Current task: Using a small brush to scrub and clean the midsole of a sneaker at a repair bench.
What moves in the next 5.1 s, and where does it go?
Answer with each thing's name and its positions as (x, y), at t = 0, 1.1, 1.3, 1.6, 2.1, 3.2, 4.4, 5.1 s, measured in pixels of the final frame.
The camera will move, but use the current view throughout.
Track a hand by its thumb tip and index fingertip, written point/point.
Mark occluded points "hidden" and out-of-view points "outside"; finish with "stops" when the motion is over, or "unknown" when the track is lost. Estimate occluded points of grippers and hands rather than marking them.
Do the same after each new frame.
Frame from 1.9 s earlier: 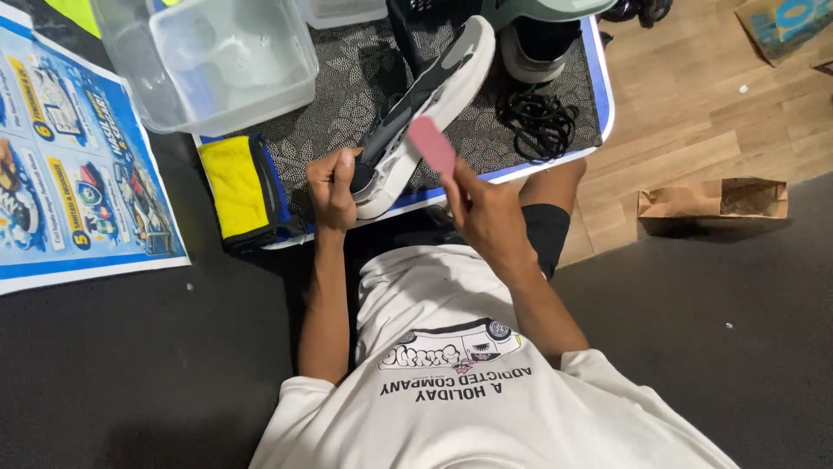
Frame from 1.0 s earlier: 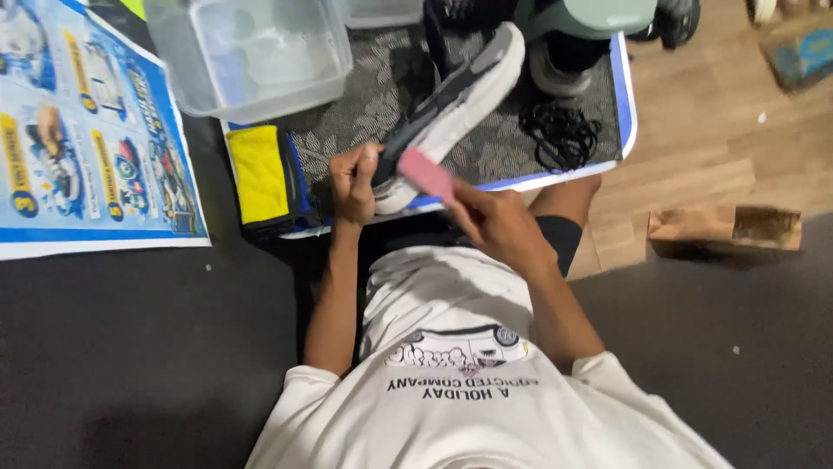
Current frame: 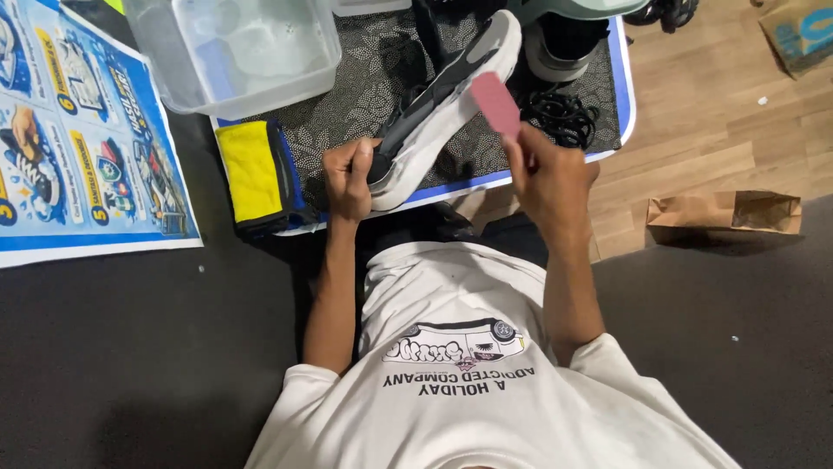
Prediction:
small pink scrub brush: (498, 108) (524, 70) (538, 57) (556, 49) (520, 95) (448, 162) (492, 127) (491, 112)
left hand: (366, 143)/(390, 153) (367, 143)/(387, 154) (368, 143)/(376, 168) (367, 143)/(366, 177) (366, 143)/(387, 154) stops
right hand: (504, 143)/(509, 144) (526, 108)/(530, 130) (540, 95)/(540, 100) (557, 82)/(550, 82) (534, 115)/(532, 126) (467, 195)/(465, 192) (515, 139)/(510, 131) (502, 140)/(504, 130)

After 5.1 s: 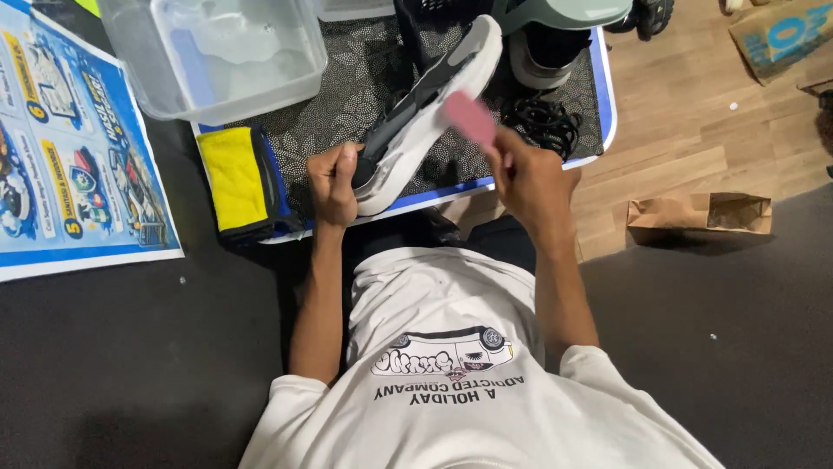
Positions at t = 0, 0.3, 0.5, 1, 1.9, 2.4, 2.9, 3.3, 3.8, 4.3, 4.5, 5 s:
small pink scrub brush: (475, 122) (478, 112) (428, 160) (496, 98) (482, 123) (505, 94) (422, 170) (431, 158) (420, 167) (422, 169) (471, 127) (442, 165)
right hand: (486, 151)/(488, 140) (476, 154)/(480, 141) (451, 182)/(453, 173) (499, 137)/(499, 131) (499, 144)/(497, 153) (519, 119)/(520, 131) (454, 192)/(450, 180) (441, 194)/(442, 187) (435, 201)/(434, 192) (439, 201)/(438, 187) (473, 175)/(475, 171) (463, 185)/(461, 180)

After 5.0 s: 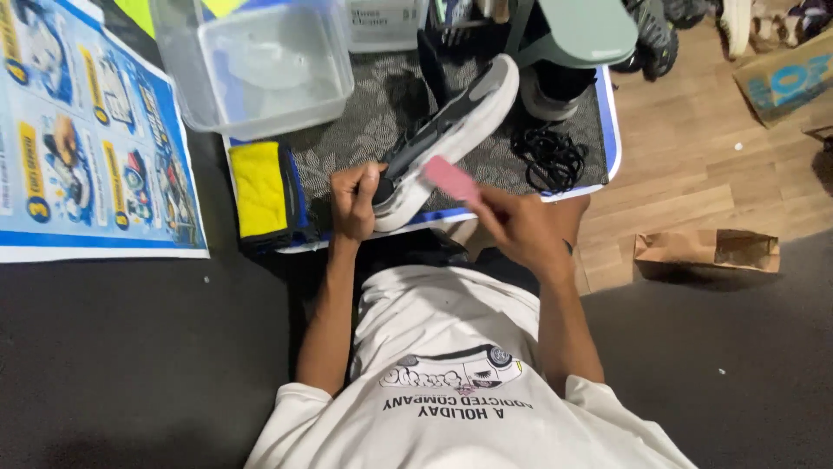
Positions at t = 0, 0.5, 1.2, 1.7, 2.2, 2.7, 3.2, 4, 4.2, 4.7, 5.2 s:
small pink scrub brush: (454, 182) (526, 133) (511, 146) (507, 144) (427, 213) (421, 211) (437, 193) (431, 207) (497, 142) (505, 139) (501, 152)
left hand: (374, 166)/(392, 177) (369, 164)/(380, 175) (382, 171)/(391, 174) (380, 165)/(389, 172) (370, 160)/(382, 167) stops
right hand: (473, 203)/(471, 198) (544, 163)/(535, 144) (511, 176)/(503, 171) (503, 185)/(500, 177) (452, 226)/(447, 216) (451, 227)/(445, 213) (455, 224)/(454, 214) (453, 230)/(451, 206) (501, 187)/(500, 169) (517, 160)/(519, 148) (524, 166)/(516, 156)

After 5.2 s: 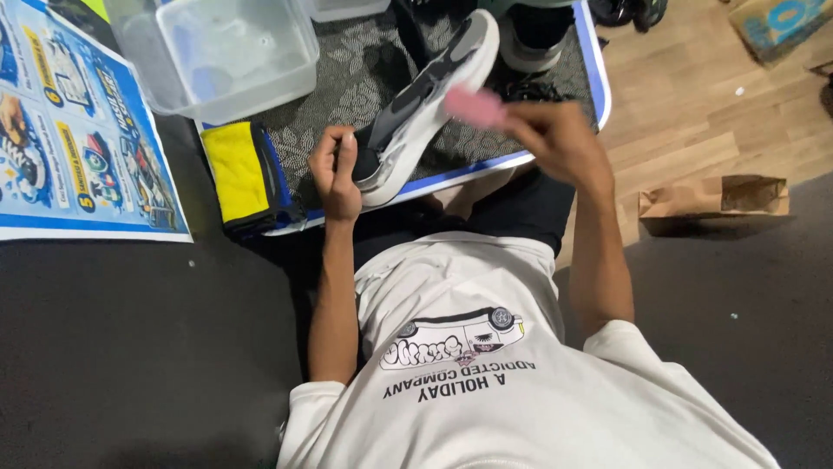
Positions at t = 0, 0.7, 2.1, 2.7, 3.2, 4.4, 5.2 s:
gray and black sneaker with white sole: (424, 106) (421, 106) (423, 104) (423, 104) (425, 104) (430, 105) (409, 99)
small pink scrub brush: (480, 109) (470, 109) (432, 153) (418, 182) (429, 157) (503, 93) (437, 91)
left hand: (346, 138)/(359, 142) (343, 134)/(358, 143) (345, 133)/(359, 140) (345, 132)/(360, 141) (344, 133)/(358, 140) (347, 134)/(358, 140) (311, 128)/(305, 105)
right hand: (505, 122)/(497, 113) (478, 142)/(479, 139) (460, 166)/(458, 156) (444, 185)/(440, 184) (455, 165)/(455, 167) (499, 130)/(508, 100) (450, 142)/(442, 102)

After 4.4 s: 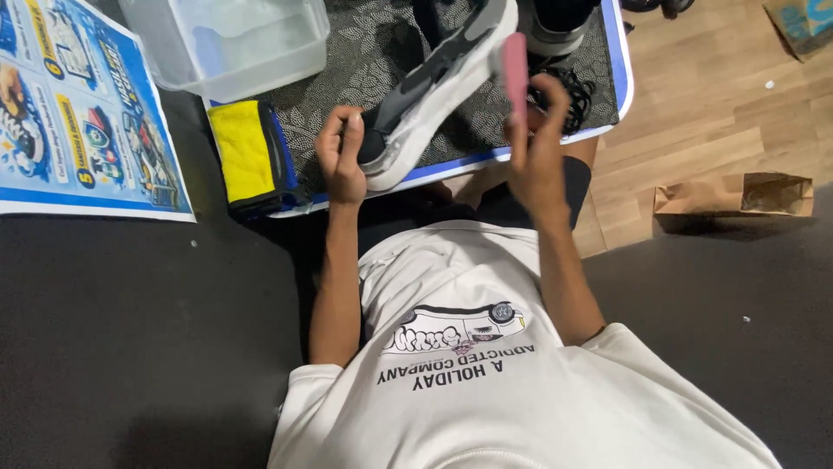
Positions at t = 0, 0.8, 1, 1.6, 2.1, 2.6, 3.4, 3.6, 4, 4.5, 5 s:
gray and black sneaker with white sole: (439, 89) (417, 81) (413, 78) (418, 77) (417, 74) (417, 79) stops
small pink scrub brush: (515, 78) (446, 74) (449, 61) (480, 72) (385, 141) (421, 115) (382, 144) (416, 118) (388, 150) (448, 106) (482, 80)
left hand: (352, 117)/(362, 123) (314, 109)/(309, 84) (390, 161)/(315, 97) (396, 142)/(319, 75) (388, 143)/(317, 79) (391, 144)/(313, 79) (324, 130)/(314, 85) stops
right hand: (509, 118)/(521, 86) (458, 129)/(451, 86) (458, 119)/(457, 75) (477, 106)/(455, 106) (424, 176)/(407, 138) (431, 173)/(416, 137) (417, 183)/(399, 145) (432, 173)/(415, 131) (427, 183)/(404, 149) (467, 155)/(453, 115) (498, 125)/(491, 83)

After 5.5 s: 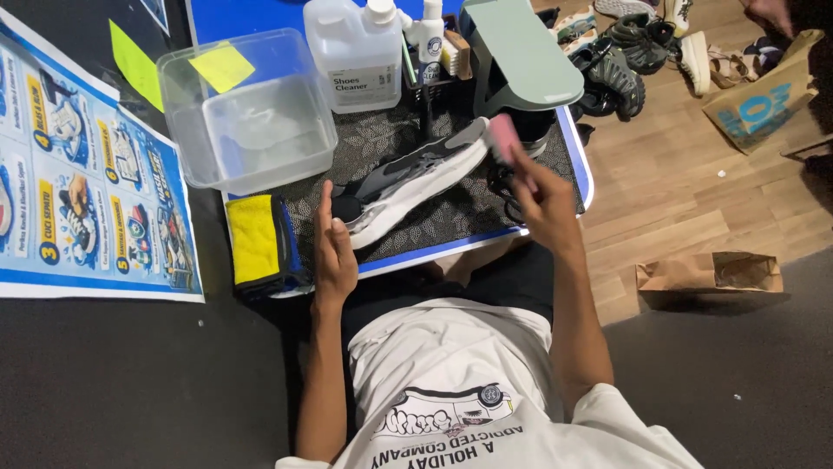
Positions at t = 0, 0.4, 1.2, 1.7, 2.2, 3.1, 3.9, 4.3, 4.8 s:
small pink scrub brush: (506, 142) (470, 178) (437, 190) (406, 214) (427, 193) (477, 167) (482, 164) (441, 182) (421, 189)
right hand: (512, 188)/(506, 153) (494, 212)/(487, 176) (457, 231)/(449, 195) (426, 256)/(411, 227) (434, 251)/(424, 214) (480, 216)/(473, 183) (482, 209)/(480, 174) (450, 226)/(441, 193) (443, 228)/(432, 195)

